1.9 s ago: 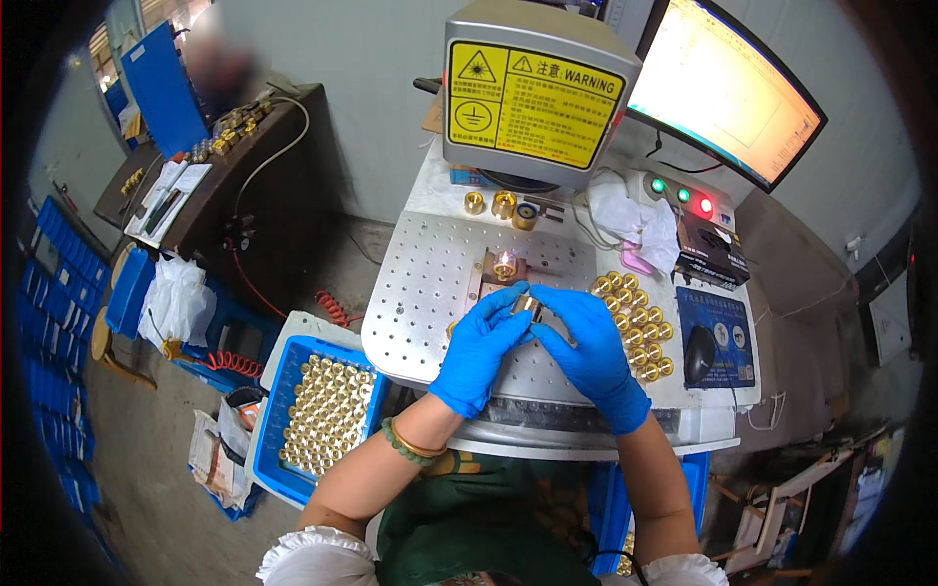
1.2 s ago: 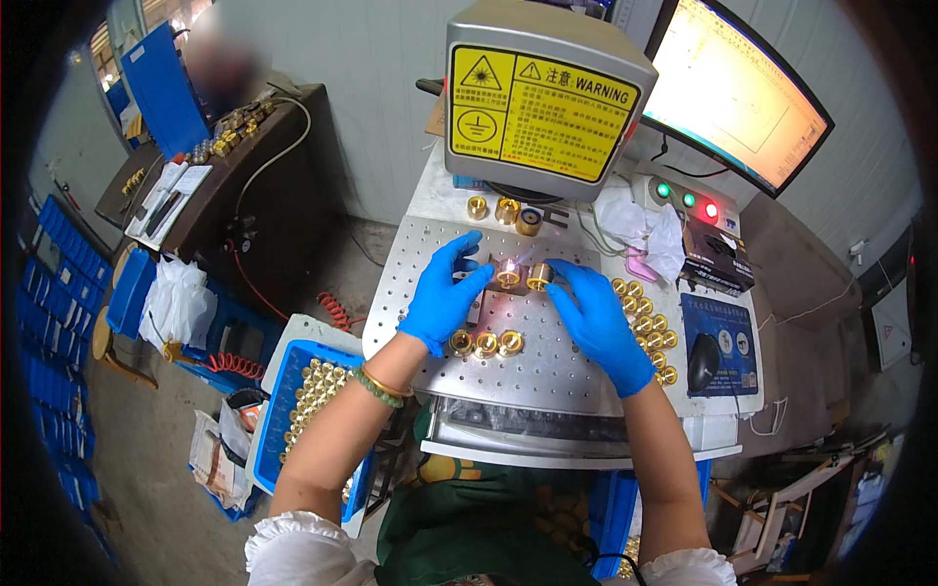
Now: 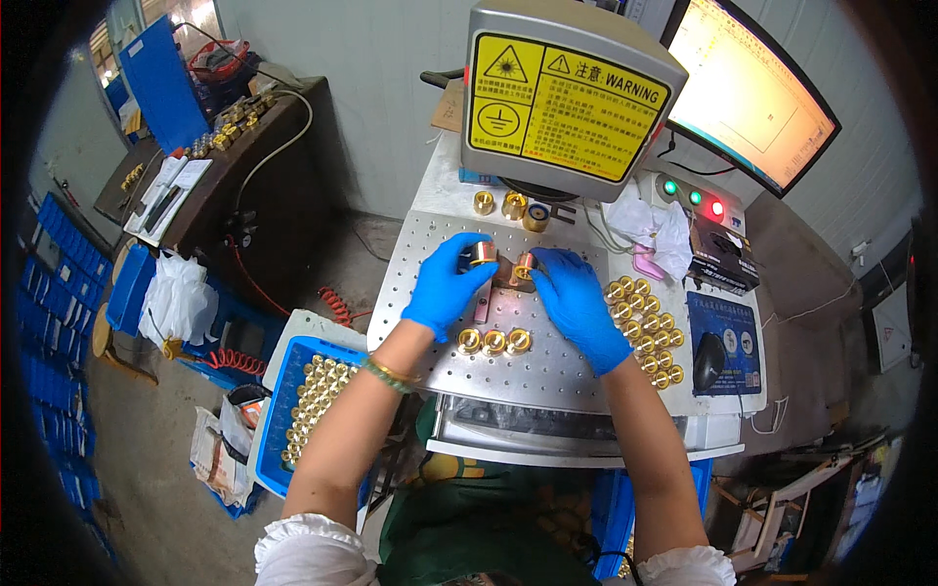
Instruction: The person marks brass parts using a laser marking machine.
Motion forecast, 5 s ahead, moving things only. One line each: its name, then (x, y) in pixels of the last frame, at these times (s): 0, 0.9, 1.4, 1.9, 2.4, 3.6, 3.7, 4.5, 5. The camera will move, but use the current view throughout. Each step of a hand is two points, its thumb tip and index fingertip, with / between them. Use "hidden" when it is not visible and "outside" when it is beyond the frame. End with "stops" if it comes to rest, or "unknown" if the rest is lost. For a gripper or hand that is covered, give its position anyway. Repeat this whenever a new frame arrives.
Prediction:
white cloth sheet: (649, 229) (649, 229) (649, 229) (649, 229) (649, 229) (649, 229) (649, 229) (649, 229) (631, 217)
brass fitting: (482, 255) (449, 357) (447, 393) (286, 459) hidden hidden hidden hidden hidden
brass fitting: (471, 340) (472, 343) (453, 379) hidden hidden hidden hidden hidden hidden
brass fitting: (494, 341) (494, 341) (472, 350) hidden hidden hidden hidden hidden hidden
left hand: (495, 271)/(489, 244) (454, 354)/(464, 340) (444, 390)/(451, 371) (310, 476)/(302, 470) (303, 476)/(297, 470) (285, 454)/(280, 446) (281, 445)/(279, 436) (364, 427)/(366, 413) (490, 424)/(502, 407)
right hand: (536, 274)/(537, 257) (562, 354)/(570, 322) (573, 348)/(578, 316) (582, 343)/(583, 310) (583, 342)/(581, 313) (657, 455)/(666, 434) (700, 477)/(712, 461) (688, 258)/(690, 252) (646, 237)/(649, 233)

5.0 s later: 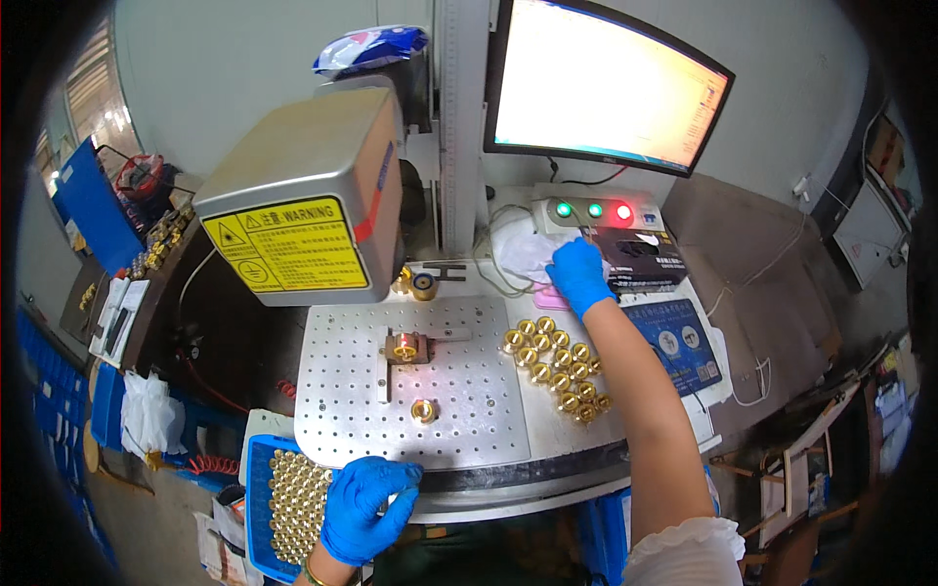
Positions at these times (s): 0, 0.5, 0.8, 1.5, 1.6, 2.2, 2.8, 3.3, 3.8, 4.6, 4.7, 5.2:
white cloth sheet: (531, 252) (554, 256) (530, 251) (359, 509) (320, 503) (292, 533) (299, 552) (319, 564) (302, 511) stops
left hand: (405, 494)/(408, 478) (375, 504)/(376, 494) (361, 511)/(362, 500) (317, 503)/(320, 468) (293, 515)/(293, 486) (264, 546)/(258, 534) (289, 565)/(281, 545) (282, 578)/(273, 558) (290, 538)/(275, 521) (337, 483)/(315, 462) (336, 475)/(321, 455) (339, 473)/(338, 468)
right hand: (551, 267)/(555, 262) (497, 289)/(500, 259) (550, 284)/(560, 246) (382, 510)/(368, 490) (355, 495)/(343, 480) (322, 530)/(317, 524) (300, 549)/(292, 534) (302, 507)/(305, 503) (300, 485)/(292, 456) (397, 548)/(379, 538) (399, 546)/(381, 538) (410, 538)/(392, 531)

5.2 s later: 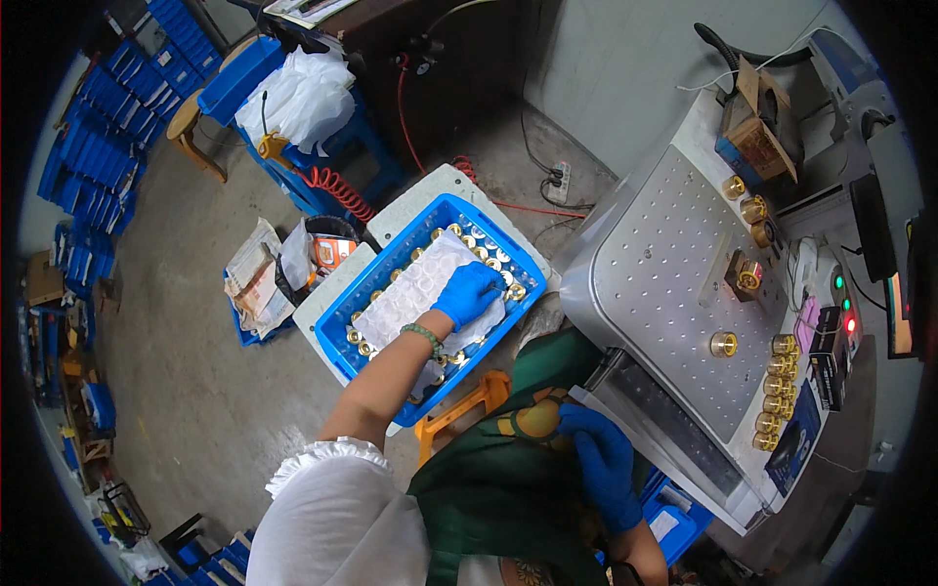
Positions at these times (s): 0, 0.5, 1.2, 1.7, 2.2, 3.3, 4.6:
white cloth sheet: (422, 300) (424, 296) (439, 306) (449, 305) (478, 329) stops
brass fitting: (749, 277) (749, 277) (749, 277) (749, 277) (749, 277) (733, 257) (700, 333)
left hand: (498, 294)/(500, 288) (503, 296)/(510, 283) (460, 334)/(454, 289) (453, 334)/(435, 274) (683, 289)/(715, 255) (727, 279)/(736, 245) (696, 352)/(725, 318)
right hand: (576, 437)/(568, 419) (575, 436)/(567, 419) (575, 437)/(566, 422) (650, 442)/(644, 422) (789, 386)/(801, 370) (761, 302)/(768, 283) (781, 350)/(787, 334)

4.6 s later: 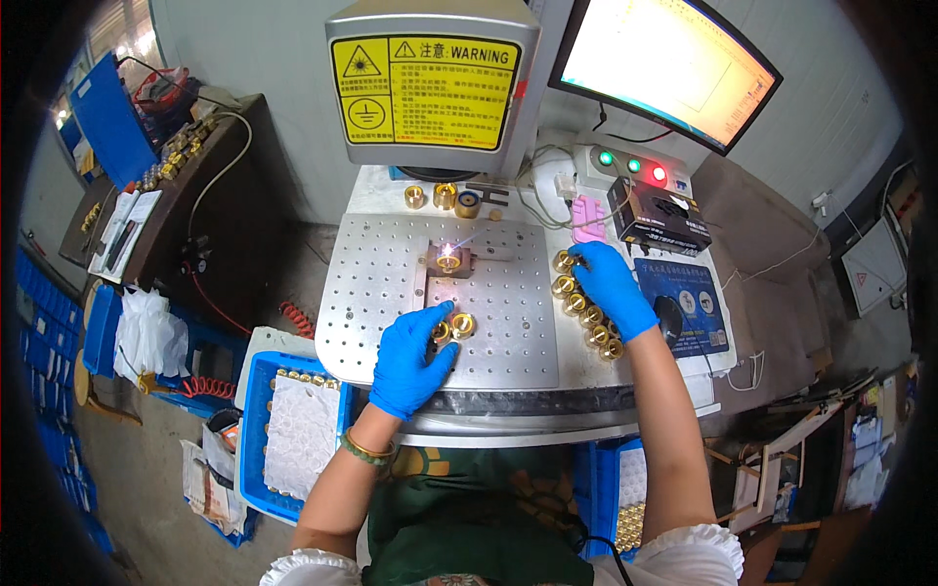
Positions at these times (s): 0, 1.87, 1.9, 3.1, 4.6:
brass fitting: (440, 333) (442, 331) (442, 331) (442, 331) (333, 384)
brass fitting: (462, 324) (462, 324) (462, 324) (462, 324) (345, 389)
brass fitting: (448, 261) (448, 261) (448, 261) (417, 345) (320, 380)
brass fitting: (564, 261) (465, 273) (468, 269) (449, 260) (449, 260)
left hand: (452, 347)/(448, 306) (450, 293)/(452, 269) (444, 289)/(440, 260) (426, 360)/(418, 320) (335, 396)/(327, 394)
right hand: (579, 265)/(574, 248) (480, 294)/(475, 268) (482, 287)/(478, 261) (476, 283)/(474, 245) (546, 348)/(537, 329)

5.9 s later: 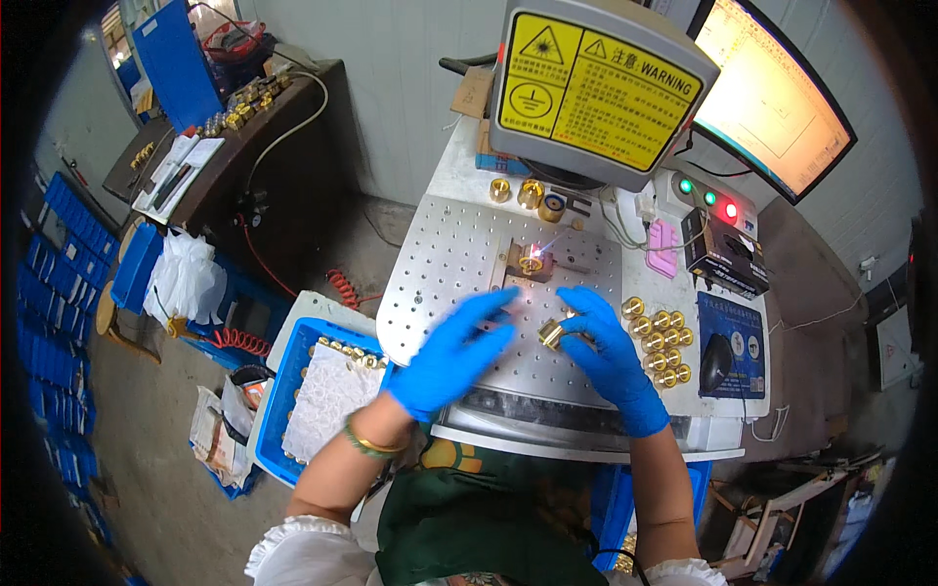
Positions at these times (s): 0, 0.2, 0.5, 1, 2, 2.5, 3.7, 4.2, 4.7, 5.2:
brass fitting: (532, 262) (532, 262) (529, 257) (492, 296) hidden hidden (522, 330) stops
brass fitting: (553, 334) (552, 312) (560, 267) (530, 257) (531, 261) (531, 261) (531, 261) (532, 257) (487, 317) (499, 324)
brass fitting: hidden hidden hidden hidden (551, 313) (564, 282) (559, 267) (560, 261) (530, 258) (529, 260)
left hand: (496, 333)/(503, 301) (550, 311)/(557, 294) (530, 265)/(517, 230) (500, 310)/(495, 287) (550, 320)/(549, 290) (457, 266)/(523, 263) (505, 277)/(497, 234) (541, 277)/(533, 229) (497, 329)/(490, 300) (507, 339)/(507, 296)
right hand: (562, 344)/(562, 325) (562, 332)/(562, 303) (567, 288)/(571, 261) (538, 264)/(540, 249) (565, 327)/(562, 301) (576, 301)/(577, 271) (569, 279)/(572, 259) (568, 273)/(571, 253) (539, 268)/(540, 245) (594, 334)/(600, 323)

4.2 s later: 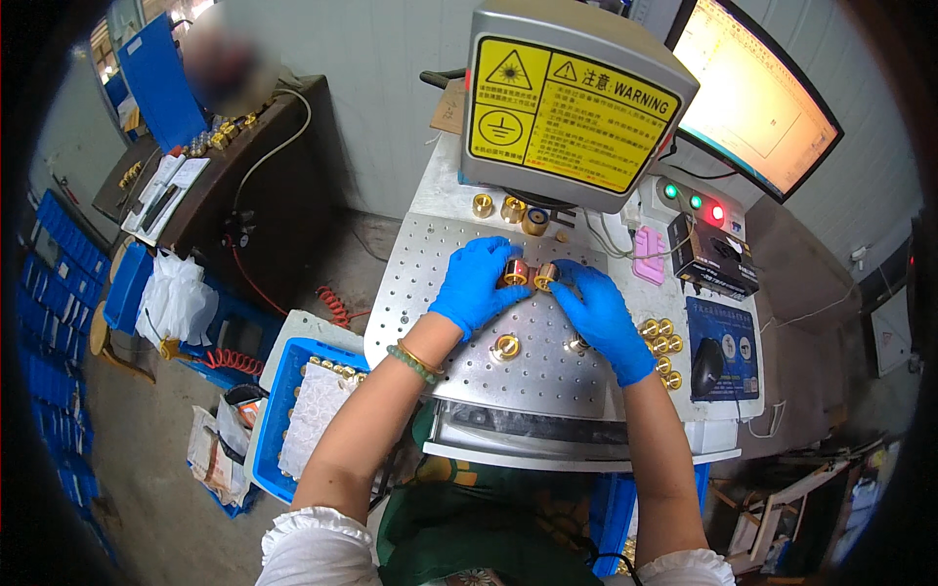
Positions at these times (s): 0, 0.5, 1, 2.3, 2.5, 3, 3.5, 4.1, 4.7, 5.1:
brass fitting: (516, 272) (473, 335) (485, 342) (484, 343) (484, 343) (484, 343) (484, 343) (484, 343) (485, 339) (497, 364)
brass fitting: (545, 275) (515, 273) (514, 275) (514, 275) (514, 275) (514, 275) (514, 275) (449, 317) (466, 357) (479, 381)
brass fitting: hidden hidden (584, 336) (542, 291) (545, 289) (540, 287) (541, 281) (515, 273) stops
left hand: (527, 291)/(517, 244) (484, 345)/(476, 317) (494, 355)/(492, 313) (491, 294)/(482, 262) (494, 297)/(482, 262) (500, 303)/(492, 255) (517, 297)/(506, 244) (462, 325)/(455, 304) (470, 349)/(485, 335) (482, 374)/(491, 363)
right hand: (554, 286)/(556, 266) (525, 283)/(525, 259) (582, 346)/(588, 334) (555, 304)/(555, 278) (555, 304)/(558, 277) (550, 301)/(555, 276) (551, 293)/(554, 269) (526, 280)/(529, 258) (553, 369)/(559, 336) (550, 371)/(553, 341)

